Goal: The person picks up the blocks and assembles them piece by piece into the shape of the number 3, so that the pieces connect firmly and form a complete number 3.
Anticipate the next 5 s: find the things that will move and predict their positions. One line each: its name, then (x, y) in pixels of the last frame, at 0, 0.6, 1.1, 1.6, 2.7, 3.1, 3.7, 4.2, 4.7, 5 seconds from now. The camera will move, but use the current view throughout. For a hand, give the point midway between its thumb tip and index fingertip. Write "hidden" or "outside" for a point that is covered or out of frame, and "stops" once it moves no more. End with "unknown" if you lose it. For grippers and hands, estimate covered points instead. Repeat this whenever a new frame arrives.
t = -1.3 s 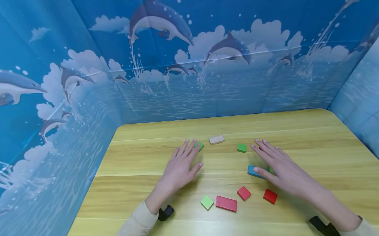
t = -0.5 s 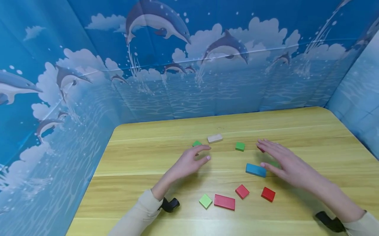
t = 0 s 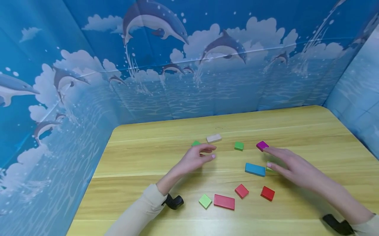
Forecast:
blue rectangular block: (255, 170) (255, 170) (255, 170) (255, 170) (255, 169) (254, 170) (246, 168) (236, 167) (227, 165) (221, 164)
left hand: (221, 152) (232, 158) (241, 161) (250, 163) (257, 169) (255, 168) (247, 166) (237, 166) (228, 165) (223, 164)
right hand: (270, 157) (276, 163) (276, 166) stops

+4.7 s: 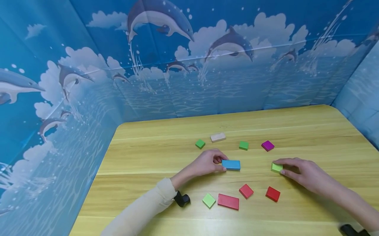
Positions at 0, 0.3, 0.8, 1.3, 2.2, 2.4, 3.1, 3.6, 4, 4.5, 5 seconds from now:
blue rectangular block: (231, 165) (225, 164) (218, 165) stops
light green square block: (277, 168) (277, 167) (277, 168) (276, 168) (273, 165) (268, 166) (248, 163) (241, 162) (235, 163) (231, 164) (230, 165)
left hand: (233, 165) (228, 164) (220, 166) stops
right hand: (283, 168) (283, 167) (283, 168) (281, 168) (278, 166) (273, 166) (254, 163) (246, 163) (241, 163) (236, 165) (234, 166)

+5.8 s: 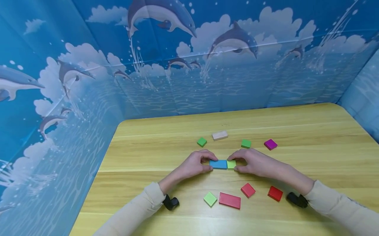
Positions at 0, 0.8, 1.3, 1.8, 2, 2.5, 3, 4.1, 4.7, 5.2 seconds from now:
green square block: (246, 144) (246, 144) (246, 144) (246, 144) (246, 144) (246, 144) (245, 145) (233, 152) (231, 153) (230, 154)
right hand: (237, 165) (236, 165) (236, 165) (244, 151) (248, 147) (253, 145) (250, 146) (240, 153) (238, 154) (237, 155)

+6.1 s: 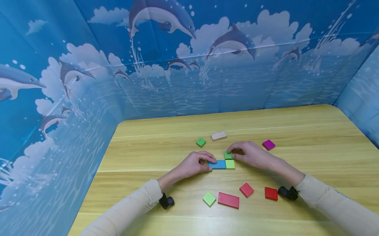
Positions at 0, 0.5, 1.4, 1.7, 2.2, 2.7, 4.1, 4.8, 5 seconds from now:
coral red square block: (246, 190) (246, 190) (246, 190) (246, 190) (246, 190) (246, 190) (236, 177) stops
right hand: (235, 155) (235, 156) (239, 156) (245, 162) (249, 178) (252, 192) (243, 179) stops

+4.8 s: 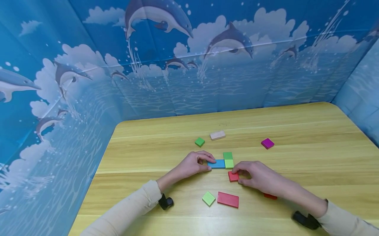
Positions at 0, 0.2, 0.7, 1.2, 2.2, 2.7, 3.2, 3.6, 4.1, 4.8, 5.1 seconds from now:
dark red square block: (270, 195) (270, 195) (270, 195) (270, 195) (270, 195) (270, 195) (270, 195) (270, 195) (270, 195) (269, 191) (263, 190)
right hand: (241, 178) (240, 178) (241, 176) (240, 175) (239, 174) (240, 173) (249, 175) (259, 180) (269, 191) (273, 195) (267, 193)

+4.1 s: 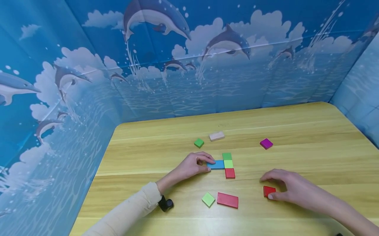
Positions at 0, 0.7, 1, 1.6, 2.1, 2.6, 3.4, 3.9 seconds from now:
dark red square block: (269, 192) (267, 190) (261, 189) (247, 187) (238, 184) (233, 185) stops
right hand: (268, 190) (272, 194) (266, 193) (251, 188) (243, 186) (239, 187) stops

